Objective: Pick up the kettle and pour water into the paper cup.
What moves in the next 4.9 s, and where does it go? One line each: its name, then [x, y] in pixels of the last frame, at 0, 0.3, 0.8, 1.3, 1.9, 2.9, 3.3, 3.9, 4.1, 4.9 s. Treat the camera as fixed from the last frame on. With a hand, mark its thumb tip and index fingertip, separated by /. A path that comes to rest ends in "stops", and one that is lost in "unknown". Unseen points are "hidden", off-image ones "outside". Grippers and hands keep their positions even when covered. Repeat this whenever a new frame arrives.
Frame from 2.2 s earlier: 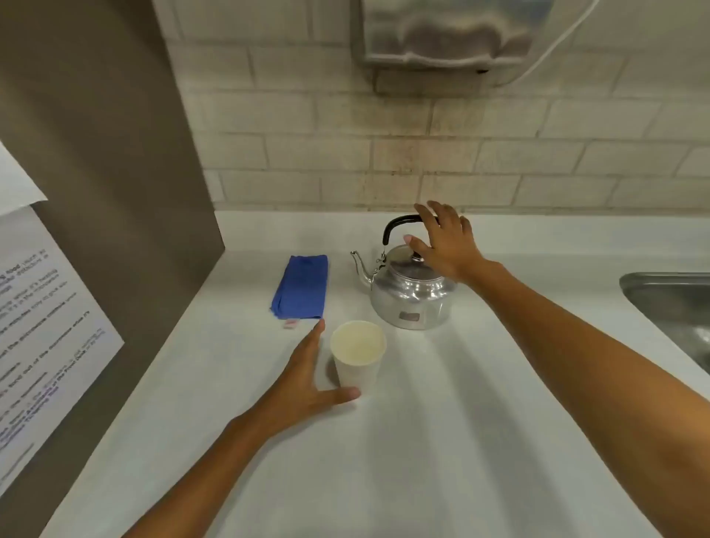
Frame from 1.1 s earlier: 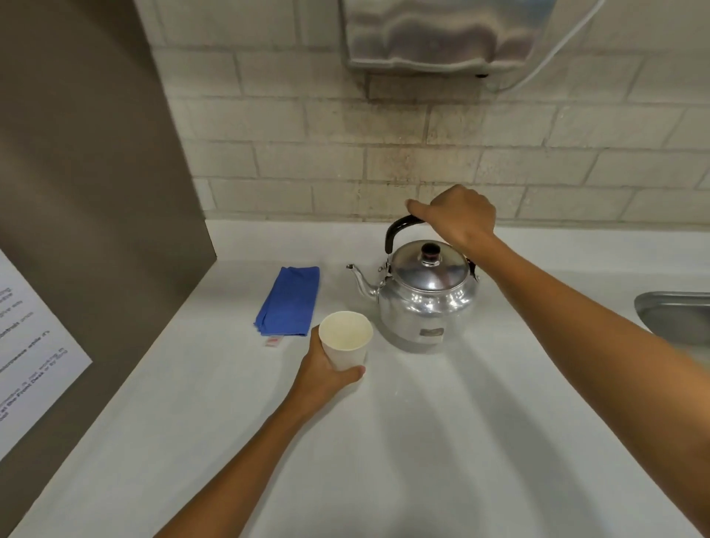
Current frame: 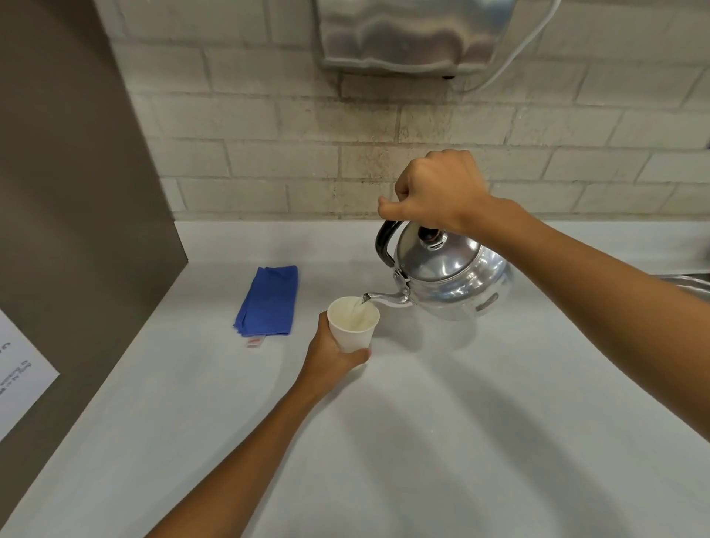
silver kettle with black handle: [450, 268] [447, 270] [444, 269] [441, 267] [446, 268] [447, 266] [447, 262] [448, 271] [447, 281] [397, 286]
right hand: [383, 198]/[428, 203] [375, 201]/[418, 206] [370, 204]/[412, 209] [364, 204]/[407, 208] [367, 204]/[407, 206] [366, 204]/[406, 205] [360, 201]/[401, 202] [375, 203]/[416, 207] [397, 203]/[436, 213] [395, 210]/[416, 225]

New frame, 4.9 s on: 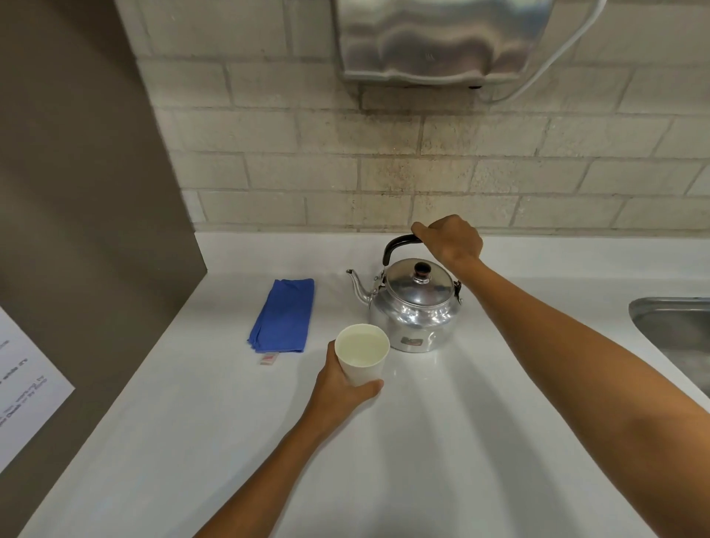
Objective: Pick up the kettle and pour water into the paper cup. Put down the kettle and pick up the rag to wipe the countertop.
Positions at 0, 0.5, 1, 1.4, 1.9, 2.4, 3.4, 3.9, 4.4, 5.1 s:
blue folded rag: [284, 316] [284, 316] [284, 316] [289, 313] [303, 347] [306, 359] [258, 459] [266, 487] [324, 490] [308, 517]
left hand: [384, 383]/[351, 338] [326, 399]/[318, 343] [291, 333]/[294, 313] [298, 317]/[286, 294] [310, 361]/[313, 332] [331, 357]/[337, 331] [285, 455]/[291, 407] [294, 475]/[295, 428] [359, 469]/[342, 422] [257, 436]/[253, 399]
right hand: [416, 226]/[438, 243] [405, 227]/[423, 245] [429, 333]/[432, 303] [395, 378]/[412, 351] [393, 380]/[412, 350] [394, 379]/[412, 350] [394, 382]/[412, 356] [395, 382]/[413, 356] [410, 380]/[420, 352] [265, 505]/[280, 443]

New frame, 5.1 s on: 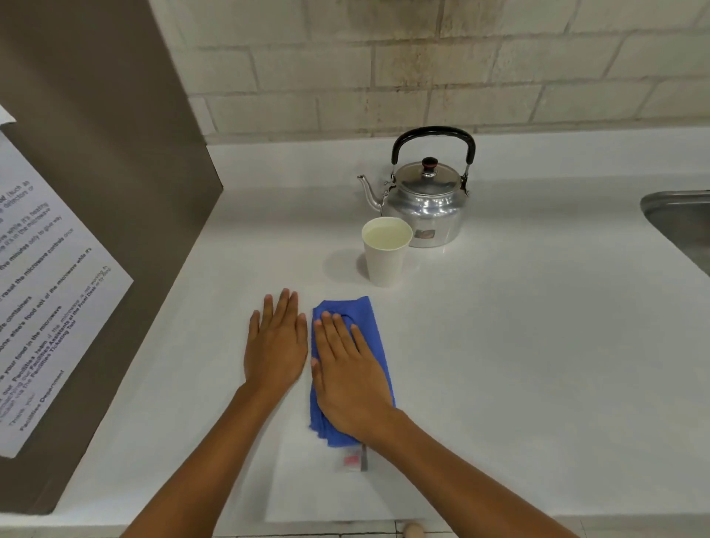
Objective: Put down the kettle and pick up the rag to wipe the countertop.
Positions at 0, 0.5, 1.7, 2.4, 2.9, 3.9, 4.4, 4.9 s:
blue folded rag: [349, 368] [418, 371] [464, 303] [501, 320] [329, 345] [309, 269] [315, 229] [317, 221]
left hand: [298, 317]/[289, 289] [298, 316]/[288, 287] [299, 318]/[289, 290] [299, 316]/[290, 288] [282, 302]/[269, 275] [333, 269]/[319, 239] [334, 232]/[325, 206] [327, 208]/[310, 180]
right hand: [314, 360]/[320, 316] [388, 358]/[383, 315] [442, 299]/[427, 268] [477, 303]/[484, 270] [293, 334]/[300, 293] [418, 288]/[428, 256] [415, 286]/[426, 255] [422, 284]/[430, 255]

